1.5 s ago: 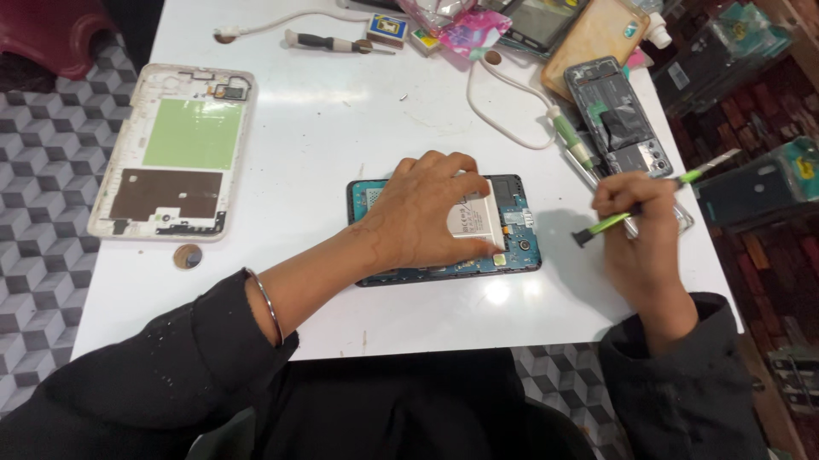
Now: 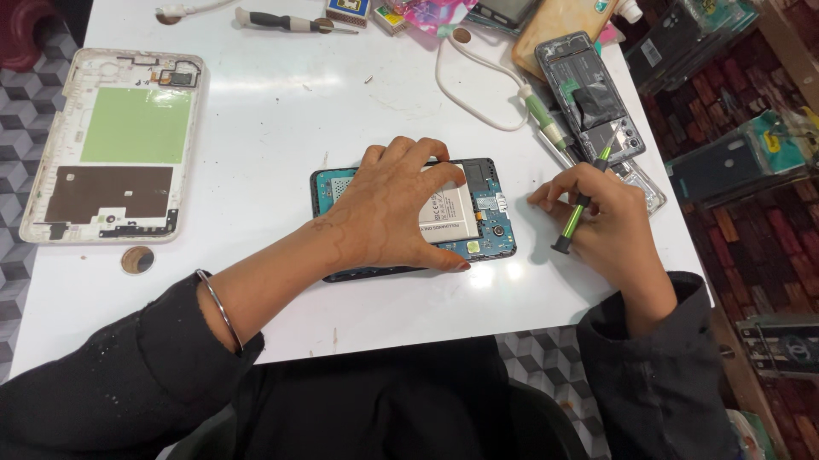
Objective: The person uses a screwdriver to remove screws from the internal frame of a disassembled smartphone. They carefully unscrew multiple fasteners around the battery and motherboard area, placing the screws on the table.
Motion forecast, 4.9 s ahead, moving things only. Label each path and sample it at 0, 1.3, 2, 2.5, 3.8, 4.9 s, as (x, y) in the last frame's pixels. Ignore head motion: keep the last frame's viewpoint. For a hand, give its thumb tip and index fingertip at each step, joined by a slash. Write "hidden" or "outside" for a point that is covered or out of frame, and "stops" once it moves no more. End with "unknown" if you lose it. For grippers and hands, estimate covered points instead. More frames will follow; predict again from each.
green and black screwdriver: (585, 198) (583, 194) (570, 199) (552, 189) (594, 195) (586, 170)
left hand: (458, 277)/(455, 187) (457, 277)/(457, 189) (454, 280)/(457, 191) (474, 263)/(491, 209) (475, 263)/(495, 207) (477, 270)/(488, 205)
right hand: (549, 207)/(550, 198) (565, 211)/(556, 199) (531, 211)/(540, 202) (522, 209)/(526, 199) (633, 197)/(557, 179) (569, 175)/(645, 141)

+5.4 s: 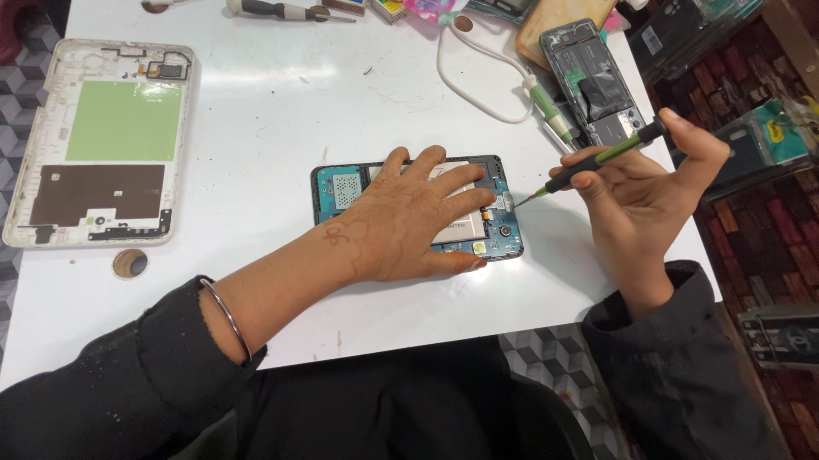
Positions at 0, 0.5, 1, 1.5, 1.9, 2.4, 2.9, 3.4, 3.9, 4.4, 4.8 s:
green and black screwdriver: (594, 164) (581, 190) (573, 196) (577, 183) (581, 189) (581, 187) (582, 191) (576, 193) (582, 189) (574, 187) (573, 186)
left hand: (478, 267)/(492, 199) (478, 279)/(473, 171) (376, 70)/(379, 72) (341, 46)/(344, 50) (308, 9)/(386, 89) (317, 20)/(407, 103) (378, 60)/(349, 144) (386, 101)/(347, 152) (373, 78)/(358, 113) outside outside/(140, 18)
right hand: (572, 170)/(655, 131) (577, 210)/(623, 170) (541, 210)/(621, 194) (547, 190)/(639, 154) (545, 197)/(640, 167) (559, 214)/(643, 170) (573, 202)/(651, 171) (563, 202)/(642, 172) (573, 192)/(652, 171) (557, 196)/(635, 169) (555, 193)/(630, 162)

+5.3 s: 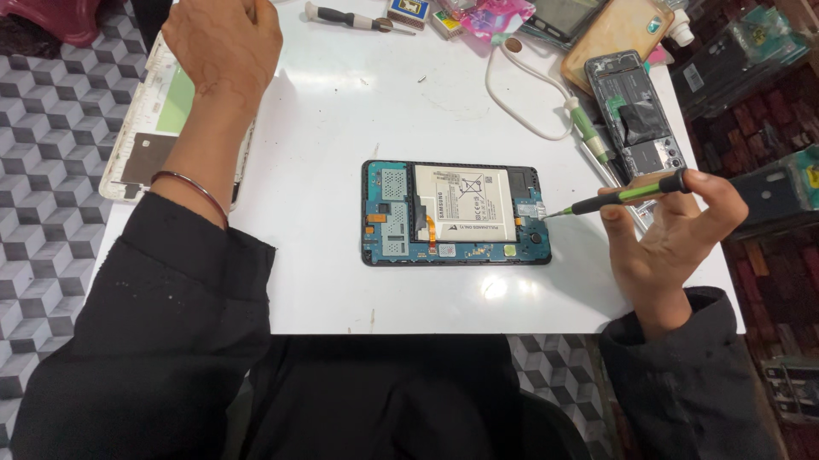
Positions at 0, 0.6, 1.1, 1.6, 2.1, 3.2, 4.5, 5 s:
green and black screwdriver: (617, 198) (619, 193) (617, 191) (620, 189) (626, 187) (623, 189) (662, 175) (678, 167)
left hand: (249, 6)/(247, 33) outside/(239, 17) outside/(242, 18) outside/(242, 17) outside/(244, 20) (350, 36)/(338, 42) (543, 278)/(542, 217) (542, 269)/(543, 218)
right hand: (607, 204)/(683, 181) (616, 191)/(688, 173) (611, 190)/(687, 175) (616, 189)/(693, 172) (623, 187)/(697, 171) (617, 191)/(695, 171) (658, 170)/(749, 143) (696, 158)/(714, 136)

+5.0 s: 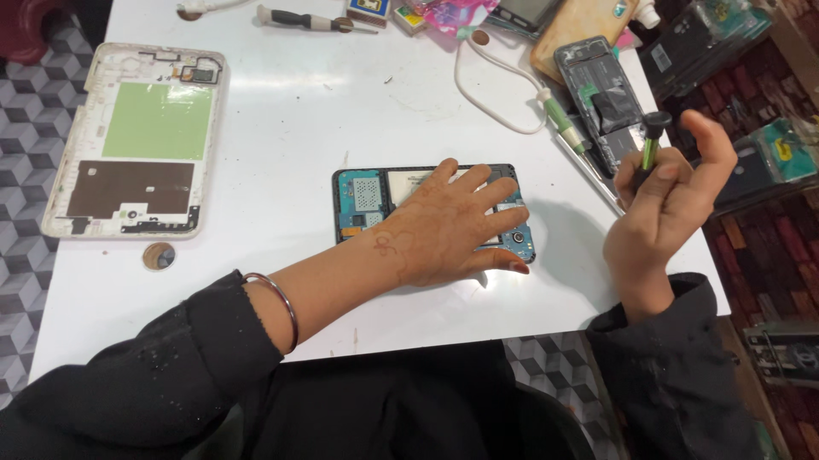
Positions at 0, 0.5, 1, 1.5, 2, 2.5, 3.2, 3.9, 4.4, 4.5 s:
green and black screwdriver: (646, 160) (596, 184) (576, 188) (561, 294) (561, 297) (579, 275) (592, 254) (592, 250) (599, 241) (601, 264)
left hand: (520, 272)/(518, 219) (508, 275)/(517, 219) (502, 250)/(500, 228) (523, 260)/(527, 250) (510, 264)/(521, 253) (510, 236)/(508, 224) (287, 102)/(283, 100) (198, 112)/(181, 85) (192, 78)/(157, 27) (203, 81)/(173, 35)
right hand: (664, 151)/(680, 127) (579, 182)/(570, 167) (554, 184)/(563, 178) (539, 261)/(540, 250) (532, 260)/(534, 251) (528, 237)/(561, 234) (557, 202)/(578, 215) (557, 198)/(579, 213) (567, 199)/(579, 219) (564, 231)/(572, 236)

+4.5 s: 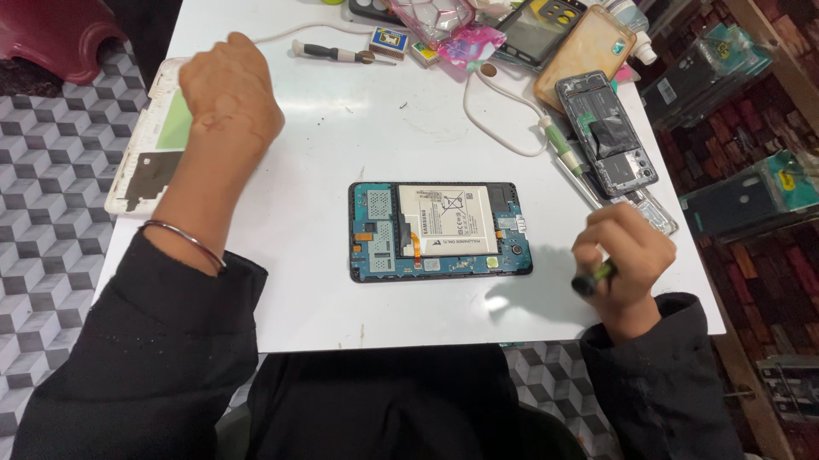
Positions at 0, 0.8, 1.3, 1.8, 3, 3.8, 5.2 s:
green and black screwdriver: (605, 268) (577, 304) (634, 259) (675, 206) (587, 197) (565, 141) (543, 160)
opened phone with blue board and white battery: (440, 231) (440, 231) (440, 231) (430, 249) (444, 238) (445, 233) (438, 231)
left hand: (254, 100)/(233, 61) (280, 108)/(280, 96) (445, 231)/(458, 199) (444, 269)/(464, 210) (433, 280)/(477, 218) (467, 296)/(487, 213) (463, 289)/(481, 218)
right hand: (570, 236)/(579, 244) (535, 304)/(532, 274) (641, 252)/(600, 228) (665, 200)/(708, 200) (553, 224)/(635, 147) (537, 174)/(595, 85) (519, 200)/(558, 106)

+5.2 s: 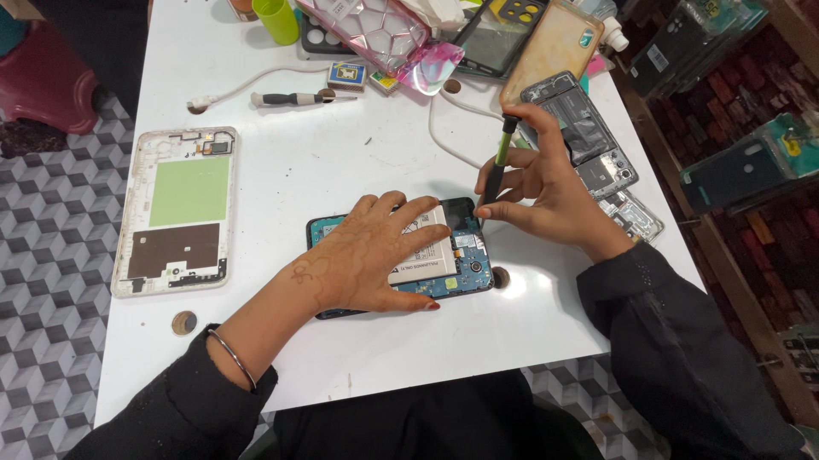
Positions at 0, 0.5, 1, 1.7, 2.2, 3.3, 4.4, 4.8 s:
green and black screwdriver: (498, 169) (496, 170) (496, 174) (508, 193) (514, 194) (519, 197) (513, 194) (509, 187)
left hand: (432, 313)/(445, 234) (432, 313)/(444, 235) (432, 314)/(444, 235) (432, 314)/(443, 236) (440, 309)/(451, 238) (443, 310)/(456, 240) (458, 313)/(480, 243) (466, 308)/(480, 244)
right hand: (480, 213)/(503, 111) (481, 213)/(505, 114) (481, 214)/(504, 118) (515, 188)/(529, 153) (519, 190)/(544, 152) (533, 187)/(545, 164) (521, 189)/(541, 158) (501, 204)/(527, 154)

